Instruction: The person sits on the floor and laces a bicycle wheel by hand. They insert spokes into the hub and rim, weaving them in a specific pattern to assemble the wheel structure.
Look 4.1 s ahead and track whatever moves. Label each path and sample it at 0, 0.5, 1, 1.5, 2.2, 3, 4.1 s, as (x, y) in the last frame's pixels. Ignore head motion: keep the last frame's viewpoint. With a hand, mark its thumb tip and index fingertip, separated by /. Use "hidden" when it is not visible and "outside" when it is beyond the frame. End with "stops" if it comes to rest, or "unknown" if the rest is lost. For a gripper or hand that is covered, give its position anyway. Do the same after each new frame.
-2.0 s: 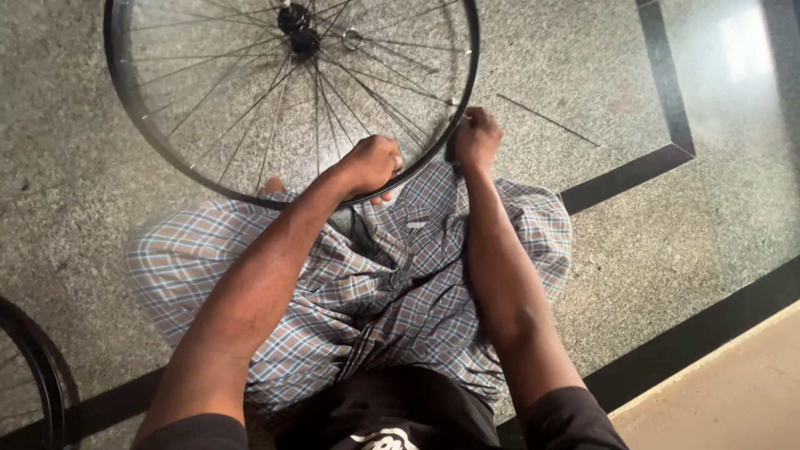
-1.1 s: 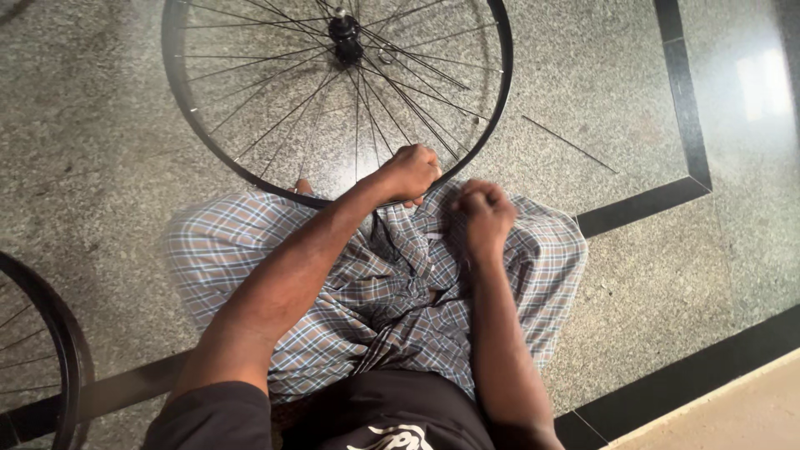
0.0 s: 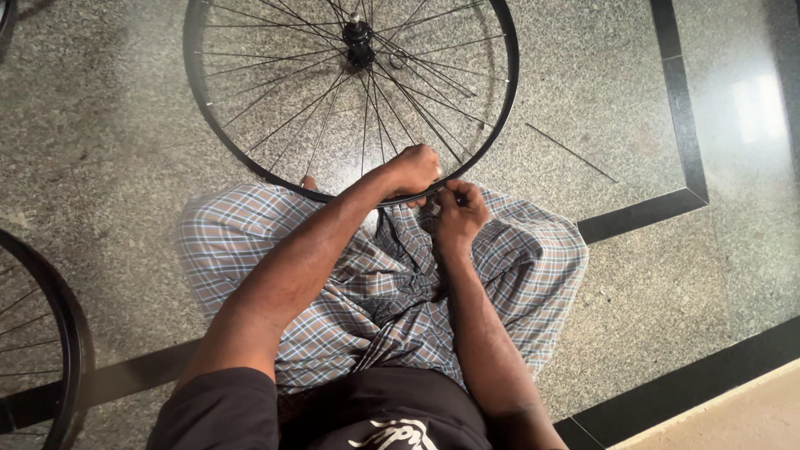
left hand: (438, 170)/(437, 180) (440, 165)/(435, 175) (440, 165)/(436, 176) (440, 166)/(434, 176) (438, 170)/(435, 180) (438, 183)/(432, 185) (427, 174)/(421, 175)

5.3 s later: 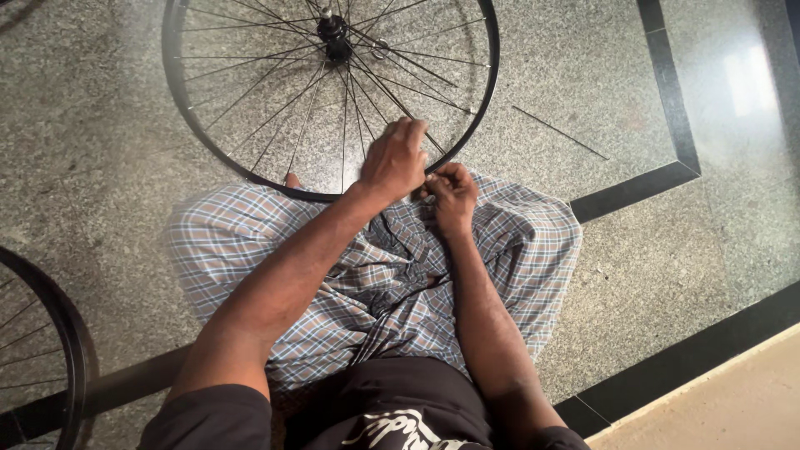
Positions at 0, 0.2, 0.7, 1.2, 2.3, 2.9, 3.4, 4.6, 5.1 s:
black spoked bicycle wheel: (334, 40) (330, 39) (328, 37) (328, 36) (333, 48) (333, 46) (338, 48) (361, 55) (363, 63)
left hand: (424, 153)/(422, 134) (418, 159)/(410, 154) (428, 164)/(423, 167) (431, 158)/(418, 169) (390, 161)/(391, 148) (376, 204)/(374, 203) (371, 205)/(369, 201) unknown
right hand: (430, 176)/(435, 173) (428, 175)/(433, 173) (432, 176)/(437, 172) (435, 176)/(439, 169) (434, 173)/(436, 170) (437, 178)/(440, 175) (437, 174)/(441, 169) (421, 144)/(424, 143) (422, 145)/(426, 145)

